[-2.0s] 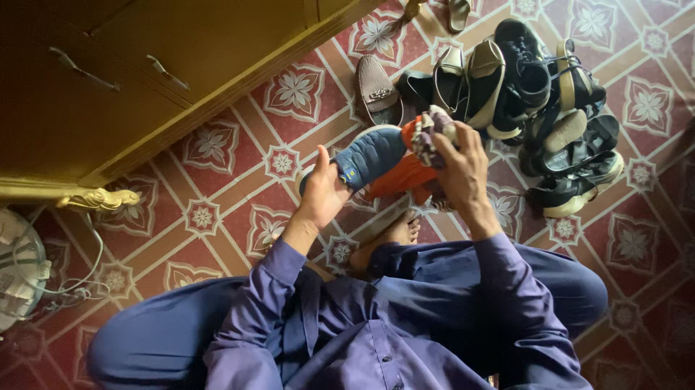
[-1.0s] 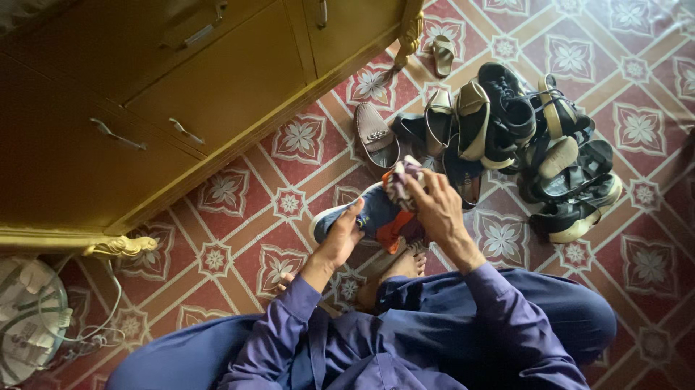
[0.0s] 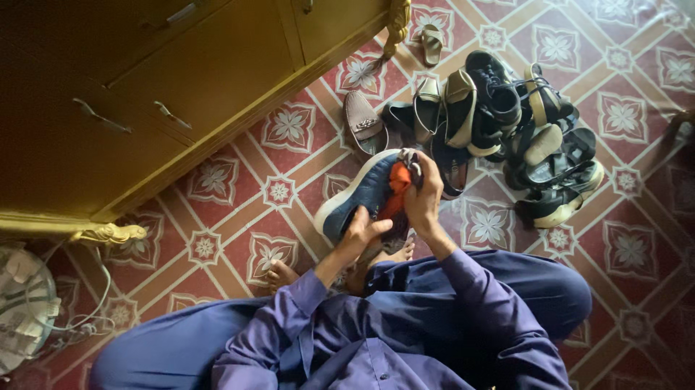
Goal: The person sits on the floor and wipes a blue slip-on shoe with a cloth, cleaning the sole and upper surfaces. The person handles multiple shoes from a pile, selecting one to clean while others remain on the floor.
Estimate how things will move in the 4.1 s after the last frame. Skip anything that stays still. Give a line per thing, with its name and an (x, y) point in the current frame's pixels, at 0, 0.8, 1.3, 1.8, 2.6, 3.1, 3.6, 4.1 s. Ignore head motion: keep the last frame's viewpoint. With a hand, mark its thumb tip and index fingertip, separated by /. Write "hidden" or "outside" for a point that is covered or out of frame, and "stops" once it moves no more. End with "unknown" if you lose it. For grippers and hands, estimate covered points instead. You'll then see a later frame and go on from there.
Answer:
blue slip-on shoe with white sole: (361, 195) (349, 193) (333, 178) (330, 170) (325, 182) (341, 191) (324, 195) (317, 200)
maroon and orange patterned cloth: (401, 193) (389, 199) (406, 189) (428, 205) (408, 206) (398, 207) stops
left hand: (386, 222)/(380, 209) (380, 234)/(379, 209) (346, 200)/(342, 186) (329, 191)/(334, 167) (327, 191)/(328, 183) (347, 201)/(339, 191) (324, 206)/(315, 200) (395, 224)/(380, 195)
right hand: (416, 179)/(413, 153) (380, 202)/(366, 189) (431, 165)/(439, 153) (453, 183)/(454, 159) (416, 185)/(414, 178) (427, 227)/(427, 222) (405, 221)/(424, 217) (403, 187)/(395, 182)

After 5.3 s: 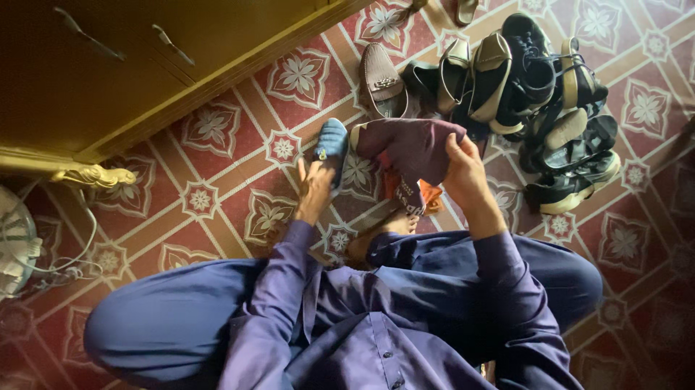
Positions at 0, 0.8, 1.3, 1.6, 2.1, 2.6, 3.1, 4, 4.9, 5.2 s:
blue slip-on shoe with white sole: (329, 153) (367, 159) (363, 151) (336, 144) (371, 159) (356, 154) (344, 155) (351, 150) (347, 143) (357, 149)
maroon and orange patterned cloth: (408, 160) (409, 168) (409, 169) (392, 181) (409, 169) (405, 176) (393, 182) (400, 176) (391, 183) (409, 178)
left hand: (336, 185)/(334, 172) (387, 179)/(362, 192) (373, 165)/(350, 181) (346, 144)/(331, 167) (396, 188)/(383, 196) (374, 163)/(355, 179) (348, 149)/(351, 177) (389, 177)/(374, 189) (340, 138)/(340, 126) (360, 147)/(363, 135)
right hand: (452, 137)/(438, 130) (390, 171)/(382, 154) (388, 176)/(383, 152) (352, 239)/(350, 195) (401, 155)/(388, 131) (393, 183)/(384, 148) (364, 200)/(361, 176) (393, 176)/(379, 156) (380, 181)/(376, 176) (428, 139)/(438, 128)

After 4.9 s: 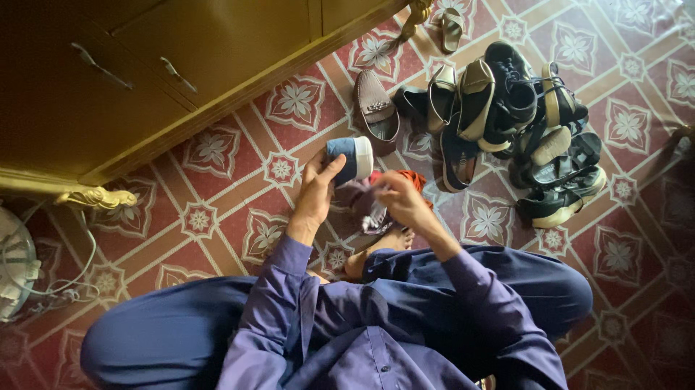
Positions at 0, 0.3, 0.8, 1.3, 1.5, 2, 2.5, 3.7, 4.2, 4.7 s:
blue slip-on shoe with white sole: (345, 160) (355, 166) (370, 162) (364, 157) (360, 160) (360, 172) (363, 174) (366, 183) (319, 163) (339, 172)
maroon and orange patterned cloth: (389, 198) (406, 192) (403, 195) (403, 195) (403, 195) (403, 195) (401, 199) (402, 193) (386, 185) (395, 192)
left hand: (339, 156)/(339, 145) (358, 164)/(361, 153) (363, 170)/(365, 146) (344, 157)/(351, 134) (344, 157)/(346, 129) (322, 158)/(374, 160) (353, 169)/(349, 157) (358, 176)/(362, 175) (290, 147)/(313, 138) (308, 155)/(357, 155)
right hand: (378, 196)/(374, 192) (423, 156)/(432, 145) (379, 188)/(384, 180) (350, 214)/(366, 182) (357, 209)/(358, 187) (380, 203)/(362, 198) (428, 151)/(412, 157) (368, 215)/(355, 203) (366, 227)/(352, 216) (381, 212)/(372, 202)

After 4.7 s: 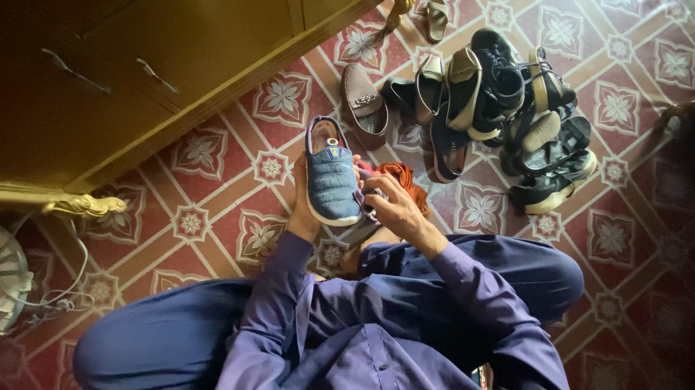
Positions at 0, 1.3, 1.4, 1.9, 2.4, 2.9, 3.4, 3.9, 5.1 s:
blue slip-on shoe with white sole: (331, 171) (353, 197) (353, 197) (359, 201) (361, 203) (361, 206) (358, 207) (364, 210) (365, 193)
maroon and orange patterned cloth: (387, 188) (400, 193) stops
left hand: (299, 155)/(349, 153) (331, 160)/(362, 167) (334, 164)/(363, 170) (342, 170)/(369, 173) (346, 167)/(368, 174) (344, 166)/(371, 175) (345, 167)/(370, 179) (352, 175)/(373, 183) (380, 189)/(364, 155)
right hand: (376, 210)/(366, 200) (400, 181)/(392, 166) (390, 213)/(379, 176) (367, 243)/(369, 200) (367, 232)/(365, 195) (366, 221)/(373, 163) (377, 229)/(370, 177) (376, 243)/(371, 205) (391, 166)/(391, 154)

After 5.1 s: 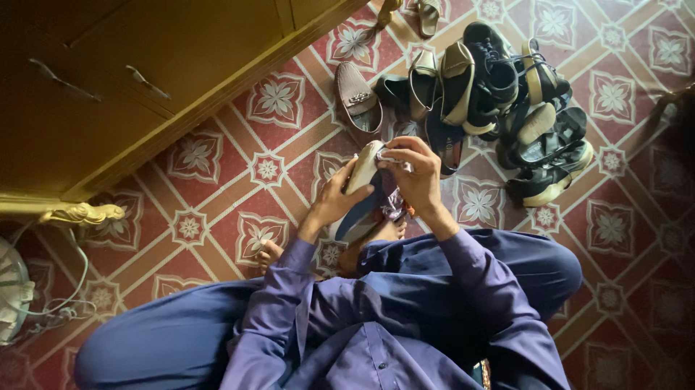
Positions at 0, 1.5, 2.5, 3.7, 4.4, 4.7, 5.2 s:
blue slip-on shoe with white sole: (359, 192) (360, 194) (361, 189) (350, 199) (323, 176) (319, 169) (303, 160)
maroon and orange patterned cloth: (393, 192) (391, 197) (395, 191) (387, 188) (373, 187) stops
left hand: (374, 188)/(357, 154) (371, 207)/(353, 166) (365, 202)/(345, 160) (332, 171)/(365, 191) (297, 161)/(332, 158) (285, 154)/(328, 148) (261, 158)/(279, 141)
right hand: (383, 164)/(383, 152) (387, 163)/(382, 154) (367, 190)/(359, 181) (386, 161)/(384, 136) (360, 194)/(358, 185) (361, 198)/(360, 188) (361, 186)/(359, 177)

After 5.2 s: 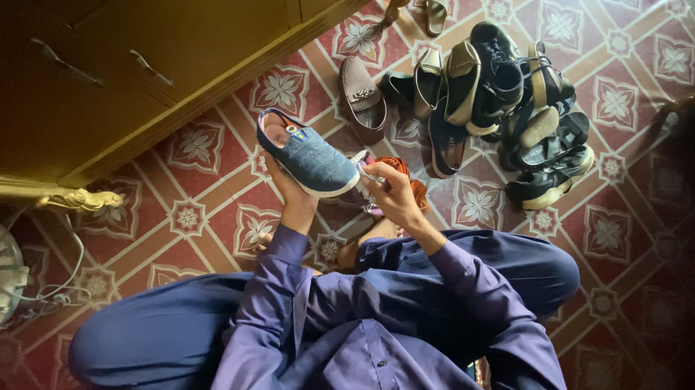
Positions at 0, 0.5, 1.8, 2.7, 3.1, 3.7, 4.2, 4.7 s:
blue slip-on shoe with white sole: (306, 154) (305, 142) (338, 146) (357, 160) (353, 156) (349, 166) (355, 170) (352, 165)
left hand: (264, 150)/(283, 133) (271, 156)/(279, 137) (361, 175)/(310, 136) (323, 153)/(357, 164) (331, 161)/(347, 153) (334, 165)/(353, 167) (329, 167)/(346, 168) (340, 165)/(354, 161)
right hand: (364, 183)/(363, 173) (371, 172)/(367, 160) (379, 169)/(372, 157) (367, 208)/(358, 201) (401, 149)/(398, 136) (383, 162)/(365, 147) (394, 145)/(395, 135) (376, 167)/(365, 152)

